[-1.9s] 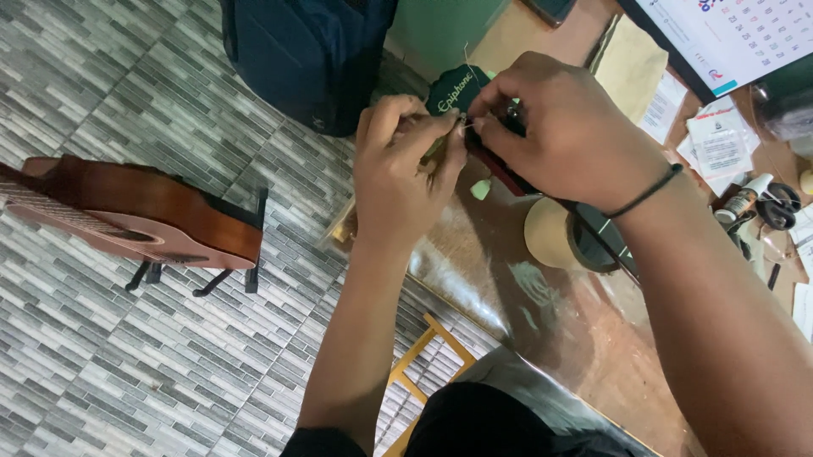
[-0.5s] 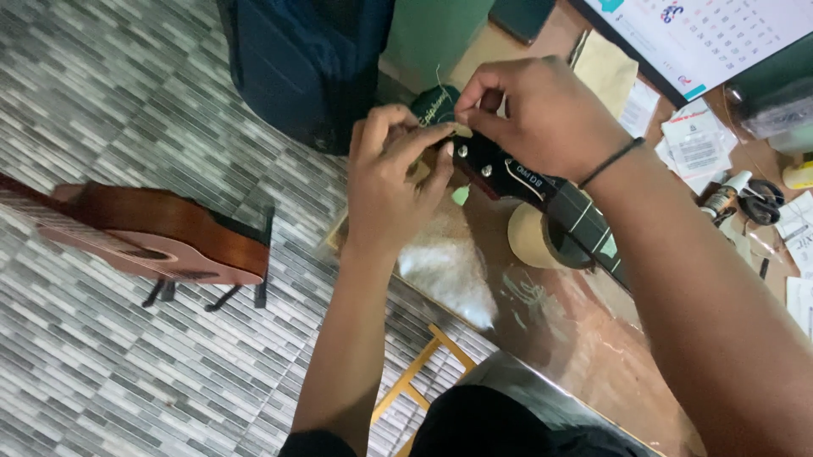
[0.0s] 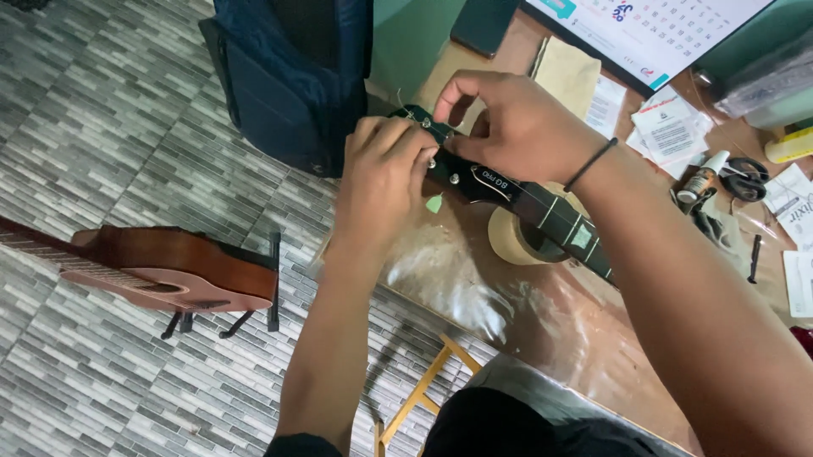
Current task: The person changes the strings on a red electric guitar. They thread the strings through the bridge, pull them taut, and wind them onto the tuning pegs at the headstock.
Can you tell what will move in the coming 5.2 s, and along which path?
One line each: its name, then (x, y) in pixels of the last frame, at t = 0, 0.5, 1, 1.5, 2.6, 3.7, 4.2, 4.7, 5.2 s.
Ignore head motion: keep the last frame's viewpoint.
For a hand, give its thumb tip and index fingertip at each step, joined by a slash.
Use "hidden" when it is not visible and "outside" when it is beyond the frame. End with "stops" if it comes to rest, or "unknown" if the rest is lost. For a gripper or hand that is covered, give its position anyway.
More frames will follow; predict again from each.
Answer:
thin metal guitar string: (442, 140) (478, 158) (480, 176) (475, 176) (433, 156) (425, 148) (428, 146) (423, 153) (424, 151)
left hand: (428, 153)/(430, 153) (433, 147)/(434, 141) (416, 143)/(414, 141) (409, 164)/(409, 158) (413, 163)/(413, 163) (398, 176)/(384, 174) (407, 180)/(393, 170) (410, 173)/(412, 158) (410, 159)/(411, 154)
right hand: (449, 146)/(440, 121) (522, 193)/(515, 181) (555, 214)/(541, 196) (553, 220)/(538, 194) (452, 154)/(456, 155) (429, 145)/(431, 144) (435, 143)/(435, 144) (433, 147)/(436, 151) (429, 149)/(433, 148)

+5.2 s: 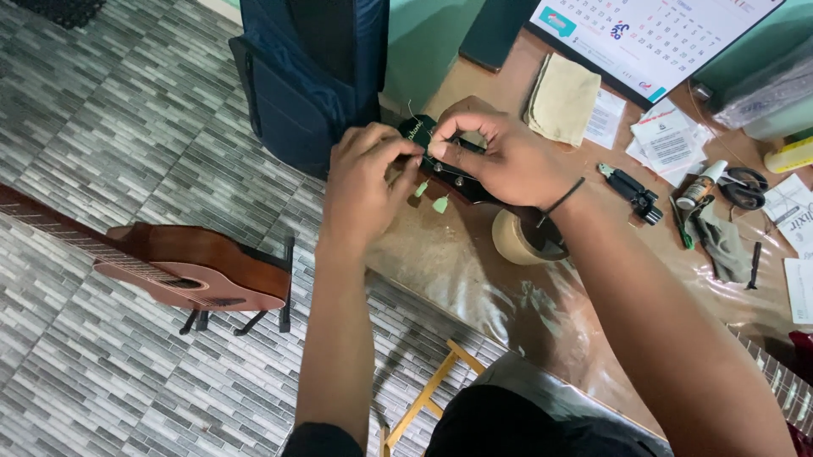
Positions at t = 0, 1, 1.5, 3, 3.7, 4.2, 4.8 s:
thin metal guitar string: (428, 152) (421, 148) (427, 145) (443, 136) (442, 133) (431, 140) (433, 141)
left hand: (416, 160)/(417, 155) (411, 158)/(393, 144) (411, 168)/(399, 168) (406, 182)/(403, 174) (412, 181)/(401, 184) (411, 184)/(397, 181) (409, 177)/(393, 184)
right hand: (433, 149)/(436, 149) (429, 147)/(431, 145) (432, 143)/(432, 142) (451, 129)/(451, 134) (447, 125)/(447, 133) (434, 127)/(437, 129) (437, 127)/(438, 129)

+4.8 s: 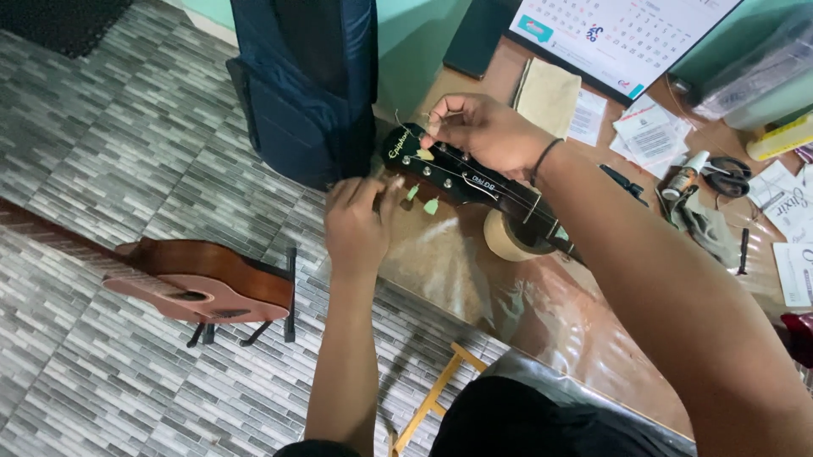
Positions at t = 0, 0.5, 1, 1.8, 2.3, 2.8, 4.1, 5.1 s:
thin metal guitar string: (422, 145) (420, 142) (422, 142) (421, 145) (423, 144) (424, 144) (427, 139) (534, 198)
left hand: (401, 180)/(387, 187) (399, 181)/(383, 188) (398, 183)/(385, 191) (405, 188)/(385, 186) (402, 184)/(387, 196) (404, 188)/(387, 187) (418, 154)/(410, 152) (454, 160)/(434, 139)
right hand: (425, 131)/(426, 132) (425, 127)/(427, 129) (426, 131)/(426, 131) (426, 131)/(426, 131) (426, 130)/(426, 132) (429, 134)/(431, 137) (430, 128)/(430, 133) (703, 308)/(693, 297)

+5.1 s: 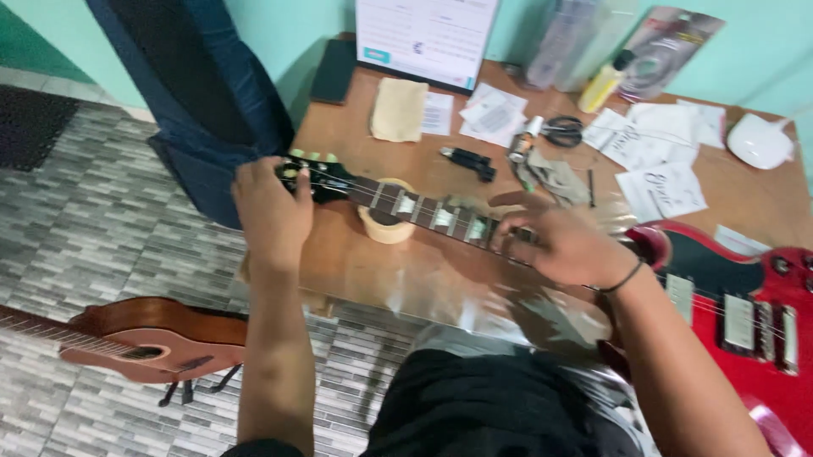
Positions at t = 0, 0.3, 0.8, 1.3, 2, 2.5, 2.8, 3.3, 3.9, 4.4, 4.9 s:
thin metal guitar string: (349, 187) (338, 187) (340, 182) (338, 182) (351, 185) (388, 197) (399, 203) (401, 202) (398, 201) stops
left hand: (304, 175)/(280, 162) (486, 224)/(489, 212) (641, 305)/(644, 279) (629, 305)/(632, 279) (686, 308)/(675, 297) (753, 324)/(750, 323) (766, 313)/(763, 318) (771, 318)/(765, 330) (773, 317)/(756, 315) (767, 315)/(750, 308) (780, 320)/(756, 310)
right hand: (501, 238)/(498, 232) (593, 261)/(590, 255) (734, 299)/(728, 307) (722, 303)/(722, 305) (804, 350)/(812, 337) (787, 344)/(792, 331) (783, 340)/(784, 333) (796, 347)/(791, 341) (794, 345)/(790, 337) (784, 341)/(783, 329) (789, 347)/(790, 335)

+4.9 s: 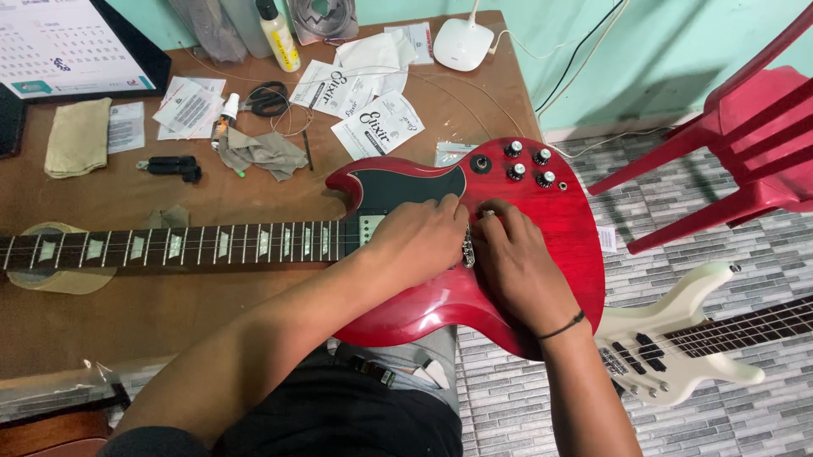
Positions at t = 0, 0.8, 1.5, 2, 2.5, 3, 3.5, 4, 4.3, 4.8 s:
thin metal guitar string: (38, 250) outside stops
left hand: (458, 226)/(451, 221) (349, 272)/(339, 247) (203, 277)/(177, 252) (43, 282)/outside outside outside outside outside outside outside
right hand: (480, 247)/(478, 235) (461, 249)/(466, 239) (344, 229)/(359, 232) (255, 229)/(261, 225) (107, 237)/(106, 240) (99, 243)/(48, 241) (110, 229)/(103, 235) (92, 240)/(95, 248) (99, 238)/(100, 247) (103, 239)/(98, 248)

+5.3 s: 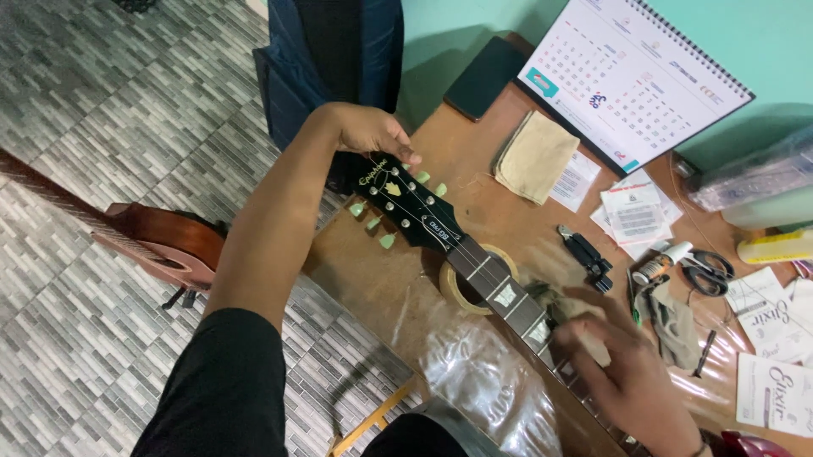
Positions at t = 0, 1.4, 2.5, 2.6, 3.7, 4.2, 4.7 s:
left hand: (419, 160)/(411, 172) (436, 182)/(422, 187) (447, 182)/(437, 189) (448, 187)/(444, 195) (457, 201)/(430, 184) (455, 203)/(426, 185) (452, 201)/(439, 161)
right hand: (570, 337)/(566, 336) (587, 356)/(581, 358) (596, 359)/(600, 356) (590, 366)/(587, 367) (592, 366)/(586, 366) (594, 369)/(585, 367) (589, 370)/(595, 369)

